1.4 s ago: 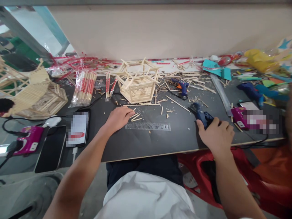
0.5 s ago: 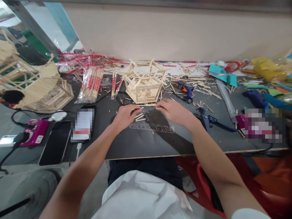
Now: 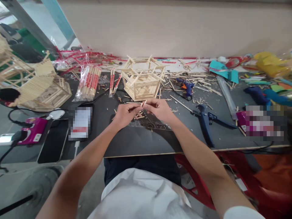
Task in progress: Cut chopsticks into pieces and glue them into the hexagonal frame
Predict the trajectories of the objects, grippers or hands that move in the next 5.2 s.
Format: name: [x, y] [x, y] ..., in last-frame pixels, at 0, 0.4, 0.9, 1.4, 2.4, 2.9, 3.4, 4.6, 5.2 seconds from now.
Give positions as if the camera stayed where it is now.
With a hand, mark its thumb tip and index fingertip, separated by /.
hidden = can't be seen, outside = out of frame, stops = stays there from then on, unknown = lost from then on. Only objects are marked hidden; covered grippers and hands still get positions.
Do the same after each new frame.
long wooden chopstick: [143, 103] [143, 103] [143, 103] [143, 103] [143, 103] [146, 104] [165, 95] [153, 95] [151, 97]
short chopstick piece: [142, 106] [141, 107] [141, 108] [142, 109] hidden hidden [141, 107] [145, 111] [145, 112]
left hand: [144, 109]/[144, 108] [146, 109]/[144, 110] [147, 110]/[144, 111] [146, 109]/[144, 111] [121, 103]/[122, 105] [132, 105]/[132, 107] [141, 106]/[143, 108] [149, 111]/[150, 113] [149, 112]/[150, 114]
right hand: [143, 106]/[142, 107] [141, 106]/[142, 106] [142, 106]/[143, 106] [142, 107]/[144, 107] [161, 102]/[159, 101] [158, 102]/[158, 104] [150, 103]/[150, 101] [148, 101]/[146, 103] [148, 101]/[146, 104]

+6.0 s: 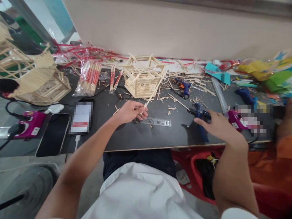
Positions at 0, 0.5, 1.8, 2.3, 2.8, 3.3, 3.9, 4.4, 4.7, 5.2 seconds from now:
blue cutting pliers: [201, 115] [206, 119] [153, 112] [153, 113] [161, 109] [201, 116] [204, 114] stops
long wooden chopstick: [154, 91] [153, 92] [154, 93] [155, 94] [159, 98] [163, 102] [163, 102] [169, 97] [157, 88] [149, 96]
short chopstick piece: [144, 108] [143, 108] [141, 110] [141, 110] [138, 107] [138, 105] [138, 104] [139, 101] [144, 103] [144, 109]
left hand: [147, 109]/[147, 112] [146, 109]/[145, 112] [141, 111]/[142, 114] [141, 111]/[141, 116] [139, 109]/[137, 116] [136, 107]/[135, 110] [139, 105]/[137, 109] [141, 103]/[140, 104] [147, 105]/[148, 107] [149, 108]/[149, 111]
right hand: [193, 119]/[202, 112] [206, 125]/[209, 127] [153, 119]/[158, 123] [152, 120]/[158, 123] [161, 119]/[165, 120] [195, 122]/[206, 118] [174, 107]/[175, 107] [168, 101]/[170, 105] [152, 100]/[154, 103] [146, 100]/[147, 103]

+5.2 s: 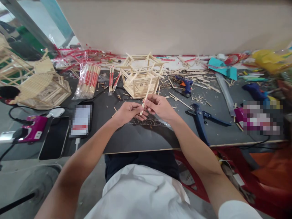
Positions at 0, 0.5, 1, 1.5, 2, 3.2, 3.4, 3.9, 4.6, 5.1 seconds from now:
blue cutting pliers: [200, 116] [200, 116] [200, 116] [208, 117] [181, 113] [151, 109] [151, 110] [149, 110] [149, 111] [164, 108]
long wooden chopstick: [147, 96] [147, 99] [146, 98] [146, 97] [144, 95] [148, 98] [148, 98] [147, 99] [149, 99] [155, 98]
left hand: [147, 109]/[148, 111] [147, 111]/[145, 114] [145, 109]/[144, 113] [144, 108]/[143, 112] [144, 106]/[142, 110] [142, 110]/[142, 113] [141, 110]/[142, 113] [140, 111]/[142, 114] [141, 112]/[141, 117] [139, 107]/[138, 113]
right hand: [143, 101]/[145, 103] [149, 101]/[149, 104] [201, 126]/[219, 114] [212, 126]/[217, 122] [176, 121]/[180, 124] [153, 117]/[160, 120] [153, 117]/[161, 120] [149, 115]/[161, 120] [151, 115]/[160, 120] [165, 113]/[172, 119]

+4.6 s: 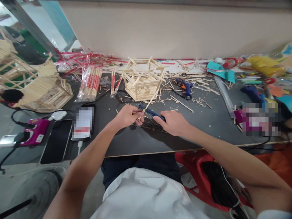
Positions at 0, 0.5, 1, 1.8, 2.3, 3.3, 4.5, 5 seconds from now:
blue cutting pliers: [153, 114] [167, 110] [200, 118] stops
long wooden chopstick: [151, 102] [157, 100] [157, 100] [157, 100] [157, 100] hidden hidden hidden
short chopstick piece: [143, 113] [141, 108] hidden hidden hidden [142, 106] stops
left hand: [144, 114]/[144, 119] [141, 109]/[141, 115] [137, 107]/[138, 108] [138, 107]/[137, 108] [139, 108]/[137, 109] [140, 108]/[140, 108] stops
right hand: [154, 117]/[162, 122] [168, 116]/[174, 121] [199, 123]/[212, 122] [171, 175]/[168, 184] [179, 126]/[166, 119] [144, 107]/[143, 107] [145, 106]/[146, 108] [145, 107]/[146, 108]

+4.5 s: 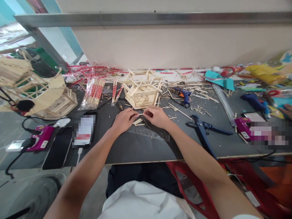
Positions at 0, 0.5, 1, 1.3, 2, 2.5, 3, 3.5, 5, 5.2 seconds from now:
right hand: [144, 114]/[145, 116] [144, 115]/[145, 116] [143, 115]/[145, 116] [143, 115]/[145, 116] [144, 115]/[147, 117] [144, 115]/[147, 117] [144, 115]/[147, 117] [146, 114]/[152, 117] stops

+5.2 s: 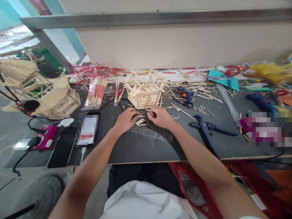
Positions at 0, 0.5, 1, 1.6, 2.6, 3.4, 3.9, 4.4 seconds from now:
bunch of short chopstick pieces: [141, 122] [141, 122] [141, 122] [141, 122] [141, 120] [143, 119] [143, 118] [121, 112]
thin wooden stick: [183, 111] [183, 111] [183, 111] [183, 111] [183, 111] [179, 109] [181, 100] [189, 98]
left hand: [139, 116]/[140, 115] [140, 115]/[141, 114] [139, 113]/[141, 112] [137, 112]/[139, 109] [144, 124]/[141, 117] [137, 122]/[139, 124] [134, 122]/[140, 123] [120, 112]/[123, 113]
right hand: [149, 114]/[155, 116] [148, 115]/[155, 117] [146, 115]/[154, 117] [148, 111]/[153, 115] [158, 105]/[158, 108] [183, 113]/[185, 112] [183, 106]/[183, 105] [186, 106]/[184, 105]

